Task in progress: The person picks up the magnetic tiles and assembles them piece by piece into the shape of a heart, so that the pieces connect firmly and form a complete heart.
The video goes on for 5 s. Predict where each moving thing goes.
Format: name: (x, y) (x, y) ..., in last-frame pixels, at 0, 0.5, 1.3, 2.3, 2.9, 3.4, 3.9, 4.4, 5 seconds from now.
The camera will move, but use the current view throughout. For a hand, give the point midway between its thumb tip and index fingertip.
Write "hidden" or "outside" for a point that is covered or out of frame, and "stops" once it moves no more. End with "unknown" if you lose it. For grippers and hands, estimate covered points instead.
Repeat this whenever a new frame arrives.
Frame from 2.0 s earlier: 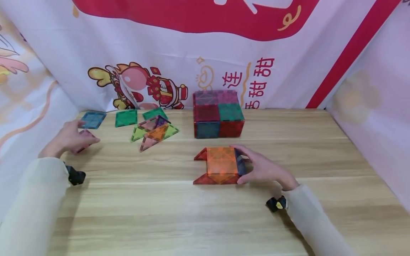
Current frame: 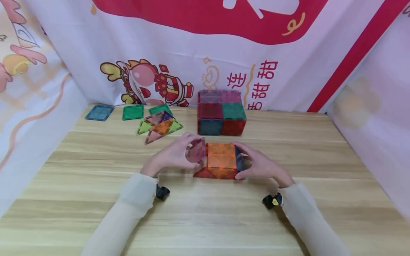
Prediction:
orange and red magnetic tile assembly: (221, 161) (221, 161) (232, 161) (276, 153) (293, 134) stops
pink square magnetic tile: (196, 150) (200, 157) (211, 157) (255, 148) (275, 126) stops
pink-orange-green triangle tile strip: (163, 129) (163, 129) (163, 129) (163, 128) (163, 128) (166, 131) (182, 145) (212, 154) (221, 157)
left hand: (198, 152) (202, 157) (204, 157) (153, 128) (153, 128) (157, 136) (174, 149) (202, 157) (209, 158)
right hand: (231, 158) (229, 159) (235, 158) (279, 150) (296, 132) (298, 132) (283, 137) (232, 149) (224, 156)

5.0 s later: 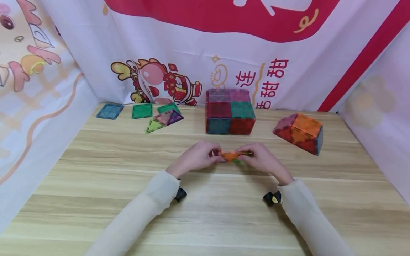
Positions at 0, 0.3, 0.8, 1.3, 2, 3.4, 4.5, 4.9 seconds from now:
green square magnetic tile: (142, 110) (142, 110) (142, 110) (144, 109) (143, 116) (164, 143) (208, 164) (209, 165)
left hand: (218, 157) (196, 145) (150, 116) (141, 110) (144, 115) (166, 138) (214, 159) (210, 154)

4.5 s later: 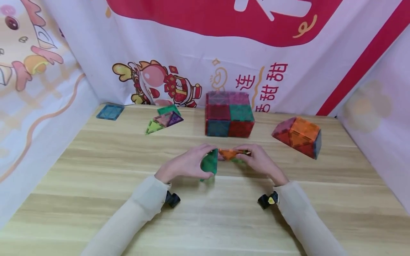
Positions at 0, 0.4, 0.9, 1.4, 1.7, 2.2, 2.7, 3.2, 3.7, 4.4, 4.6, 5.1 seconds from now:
green-pink-purple triangle tile strip: (164, 122) (164, 122) (165, 121) (164, 122) (164, 127) (171, 138) (176, 156) (206, 157) (243, 182) (231, 178) (228, 178) (224, 179)
left hand: (213, 161) (210, 156) (166, 118) (159, 121) (157, 125) (162, 137) (167, 153) (197, 155) (237, 178) (227, 177) (221, 171) (207, 162)
right hand: (230, 153) (231, 153) (232, 153) (235, 155) (235, 155) (236, 155) (237, 154) (237, 155) (239, 154) (239, 153) (237, 153) (233, 154)

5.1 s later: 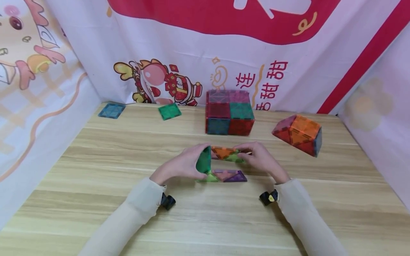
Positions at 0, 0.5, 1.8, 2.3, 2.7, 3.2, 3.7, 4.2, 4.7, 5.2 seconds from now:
pink-orange-green triangle tile strip: (223, 154) (217, 153) (212, 151) (211, 151) (212, 153) (212, 153) (211, 152) (222, 154) (224, 155) (229, 160)
green-pink-purple triangle tile strip: (224, 176) (216, 180) (211, 178) (210, 178) (210, 178) (210, 178) (210, 178) (210, 178) (210, 178) (208, 173)
green square magnetic tile: (204, 162) (195, 162) (188, 158) (191, 158) (191, 158) (191, 158) (191, 158) (191, 158) (191, 158) hidden
green square magnetic tile: (170, 112) (170, 112) (170, 112) (172, 110) (174, 110) (175, 114) (190, 119) (214, 155) (212, 160) (212, 153)
left hand: (206, 160) (198, 160) (193, 158) (174, 118) (170, 110) (171, 116) (189, 121) (212, 154) (211, 161) (202, 152)
right hand: (232, 152) (225, 150) (228, 156) (229, 158) (228, 156) (227, 155) (226, 155) (226, 155) (225, 157) (233, 168)

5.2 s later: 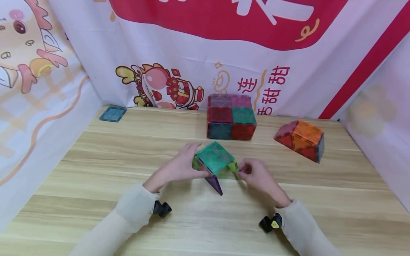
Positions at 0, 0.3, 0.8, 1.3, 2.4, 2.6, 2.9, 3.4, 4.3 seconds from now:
pink-orange-green triangle tile strip: (231, 165) (234, 169) (235, 173) (232, 172) (230, 182) (230, 181) (229, 182) stops
green-pink-purple triangle tile strip: (209, 178) (213, 182) (209, 177) (204, 167) (213, 157) (213, 156) (212, 157) (213, 157) (210, 158)
green square magnetic tile: (215, 158) (218, 160) (222, 157) (225, 154) (231, 163) (231, 163) (231, 163) (231, 162) (228, 164)
blue square magnetic tile: (113, 114) (113, 114) (113, 114) (113, 114) (113, 114) (113, 114) (119, 112) (116, 111) (137, 126)
left hand: (204, 157) (209, 163) (211, 156) (211, 149) (182, 137) (151, 124) (124, 115) (112, 115) (136, 123)
right hand: (235, 173) (237, 178) (236, 181) (241, 165) (236, 166) (235, 167) (235, 167) (235, 166) (231, 167)

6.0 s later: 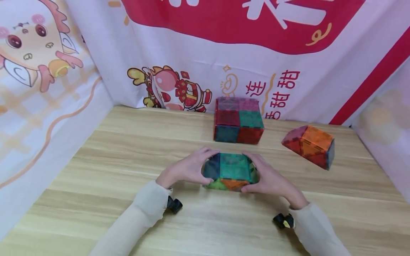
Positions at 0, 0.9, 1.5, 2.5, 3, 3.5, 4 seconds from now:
pink-orange-green triangle tile strip: (233, 185) (230, 184) (227, 182) (216, 174) (200, 147) (186, 137) (177, 133)
green square magnetic tile: (253, 171) (250, 171) (247, 170) (236, 162) (220, 149) (205, 137) (197, 132)
green square magnetic tile: (234, 166) (232, 165) (228, 164) (216, 154) (195, 135) (179, 128) hidden
blue square magnetic tile: (211, 168) (210, 166) (210, 165) (196, 159) (178, 155) (170, 157) (165, 155)
left hand: (213, 165) (215, 165) (217, 164) (205, 156) (185, 141) (172, 136) (164, 135)
right hand: (238, 169) (242, 167) (239, 168) (228, 162) (218, 160) (190, 149) (182, 141)

